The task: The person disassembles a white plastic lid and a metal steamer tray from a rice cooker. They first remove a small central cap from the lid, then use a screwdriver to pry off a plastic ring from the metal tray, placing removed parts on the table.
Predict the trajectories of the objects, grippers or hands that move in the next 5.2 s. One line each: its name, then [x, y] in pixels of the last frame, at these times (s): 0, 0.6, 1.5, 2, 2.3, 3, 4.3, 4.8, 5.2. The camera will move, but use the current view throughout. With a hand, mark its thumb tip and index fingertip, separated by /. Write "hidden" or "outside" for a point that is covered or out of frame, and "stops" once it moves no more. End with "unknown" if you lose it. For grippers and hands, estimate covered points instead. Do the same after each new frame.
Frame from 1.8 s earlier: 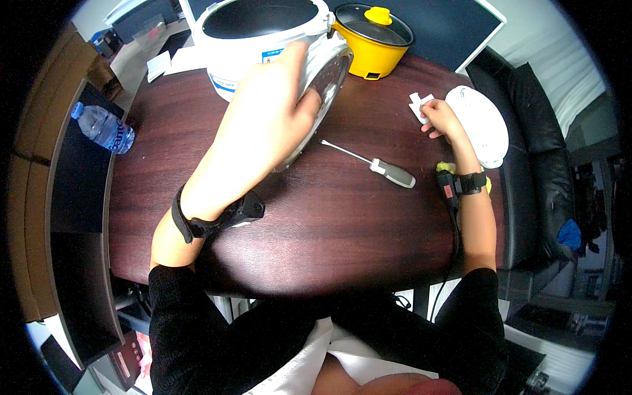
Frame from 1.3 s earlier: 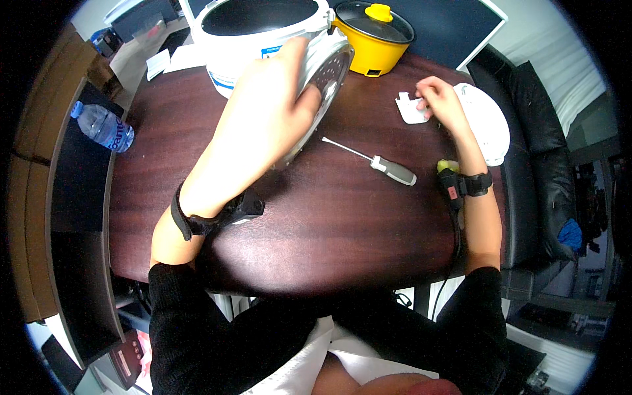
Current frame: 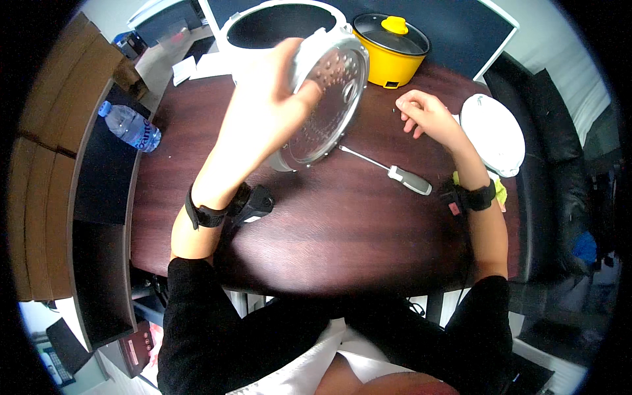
white-rimmed lid with perforated metal plate: [322, 101] [325, 111] [295, 117] [328, 101] [343, 96] [346, 98] [336, 107] [330, 115] [334, 117]
screwdriver with gray and white handle: [395, 173] [395, 173] [389, 173] [416, 167] [400, 152] [399, 157] [391, 163] [395, 164] [408, 157]
left hand: [313, 80]/[304, 47] [283, 112]/[283, 95] [271, 119]/[266, 106] [319, 97]/[316, 70] [333, 94]/[331, 62] [339, 98]/[333, 65] [342, 97]/[331, 67] [331, 101]/[322, 69] [334, 103]/[325, 72]
right hand: [398, 102]/[396, 107] [382, 103]/[375, 110] [400, 185]/[407, 161] [424, 171]/[413, 173] [413, 152]/[392, 159] [418, 155]/[391, 167] [415, 157]/[385, 175] [414, 159]/[392, 176] [416, 162]/[412, 157]

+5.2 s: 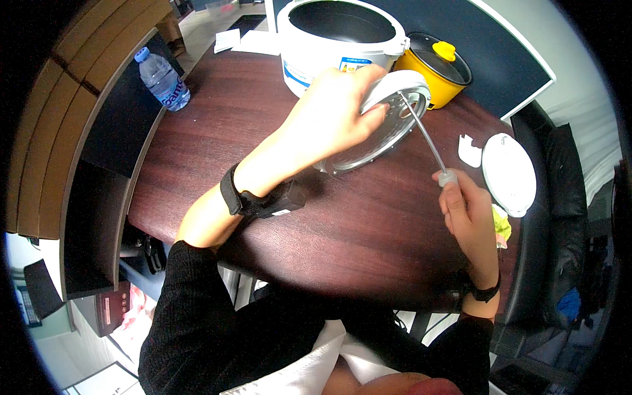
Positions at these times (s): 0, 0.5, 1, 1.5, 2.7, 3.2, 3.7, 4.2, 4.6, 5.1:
screwdriver with gray and white handle: [446, 176] [435, 184] [450, 174] [433, 178] [433, 185] [450, 170] [439, 175] [432, 189] [466, 168] [433, 193]
right hand: [445, 183]/[441, 177] [451, 179]/[417, 195] [448, 179]/[446, 175] [444, 177]/[417, 192] [449, 176]/[424, 205] [453, 173]/[450, 180] [440, 179]/[434, 187] [449, 180]/[424, 214] [463, 170]/[470, 174] [450, 183]/[423, 218]

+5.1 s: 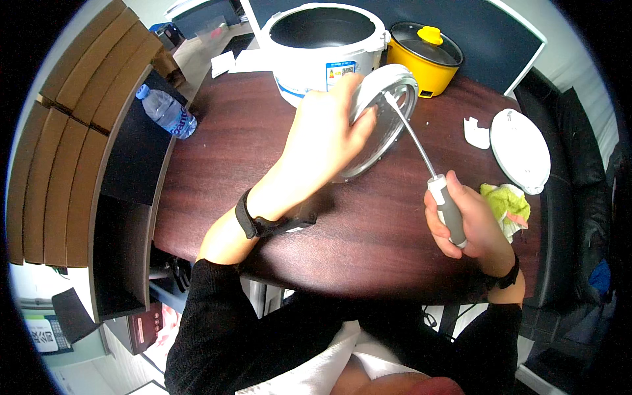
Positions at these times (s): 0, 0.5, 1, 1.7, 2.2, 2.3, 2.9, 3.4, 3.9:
screwdriver with gray and white handle: [436, 182] [444, 169] [464, 154] [443, 179] [454, 162] [465, 156] [440, 173] [436, 176] [479, 152]
right hand: [452, 169]/[430, 209] [454, 165]/[443, 193] [460, 158]/[471, 163] [457, 170]/[439, 206] [450, 167]/[460, 177] [461, 160]/[476, 165] [451, 164]/[437, 199] [449, 167]/[433, 202] [477, 155]/[479, 174]

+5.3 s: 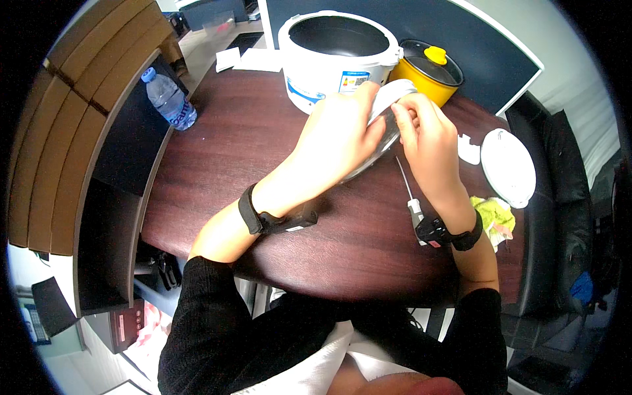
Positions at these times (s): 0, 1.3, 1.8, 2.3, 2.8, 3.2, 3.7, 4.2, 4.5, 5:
white-rimmed lid with perforated metal plate: [378, 130] [378, 127] [377, 127] [387, 122] [398, 118] [386, 144] [368, 136] [364, 135] [370, 135] [371, 134]
screwdriver with gray and white handle: [413, 203] [413, 203] [413, 203] [413, 203] [413, 203] [413, 203] [413, 203] [438, 206] [429, 191] [425, 186]
tiny silver screw: hidden [431, 110] [425, 139] hidden hidden hidden [424, 141] stops
left hand: [380, 115]/[373, 94] [377, 111]/[368, 91] [376, 112]/[369, 83] [387, 107]/[377, 81] [373, 116]/[366, 101] [396, 134]/[383, 117] [378, 118]/[364, 97] [376, 113]/[359, 95] [382, 117]/[368, 96] [376, 113]/[370, 88]
right hand: [394, 107]/[400, 107] [432, 112]/[442, 115] [426, 138]/[433, 141] [425, 118]/[419, 118] [446, 113]/[445, 102] [418, 133]/[430, 118] [410, 200]/[433, 196] [436, 217]/[437, 223] [430, 200]/[420, 208] [420, 199]/[422, 194]

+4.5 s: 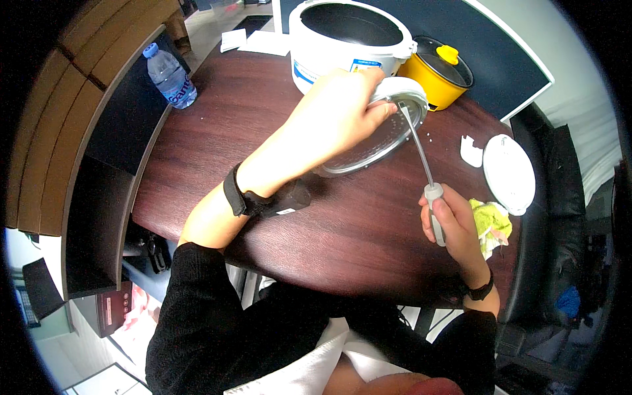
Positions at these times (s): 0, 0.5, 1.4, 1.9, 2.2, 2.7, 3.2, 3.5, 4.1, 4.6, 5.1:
screwdriver with gray and white handle: [433, 190] [429, 184] [431, 189] [453, 175] [428, 197] [447, 179] [445, 176] [433, 191] [456, 166] [435, 193] [427, 193]
right hand: [433, 199]/[421, 206] [423, 197]/[425, 192] [430, 192]/[414, 198] [440, 184]/[452, 172] [437, 189]/[410, 212] [437, 186]/[443, 184] [432, 185]/[443, 180] [434, 189]/[419, 207] [443, 173]/[453, 169] [446, 186]/[419, 210] [429, 192]/[413, 211]

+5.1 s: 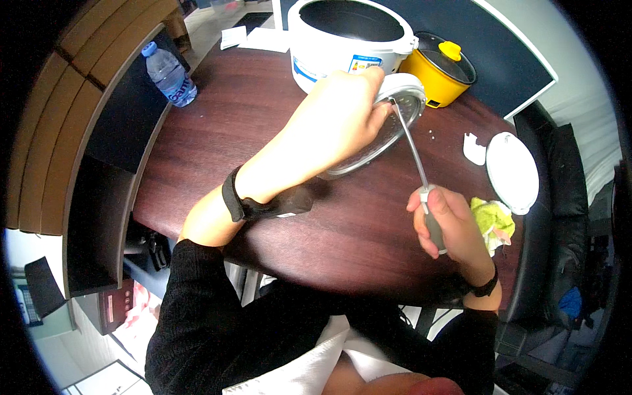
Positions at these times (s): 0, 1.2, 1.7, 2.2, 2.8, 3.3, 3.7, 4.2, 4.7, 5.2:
screwdriver with gray and white handle: [427, 192] [433, 195] [454, 169] [438, 185] [459, 165] [436, 180] [453, 169] [432, 186] [429, 183] [453, 163]
right hand: [429, 190]/[412, 210] [437, 189]/[418, 214] [441, 176]/[457, 166] [440, 190]/[428, 199] [456, 178]/[468, 162] [435, 188]/[427, 193] [453, 179]/[457, 169] [443, 185]/[422, 205] [434, 188]/[421, 201] [452, 173]/[460, 162]

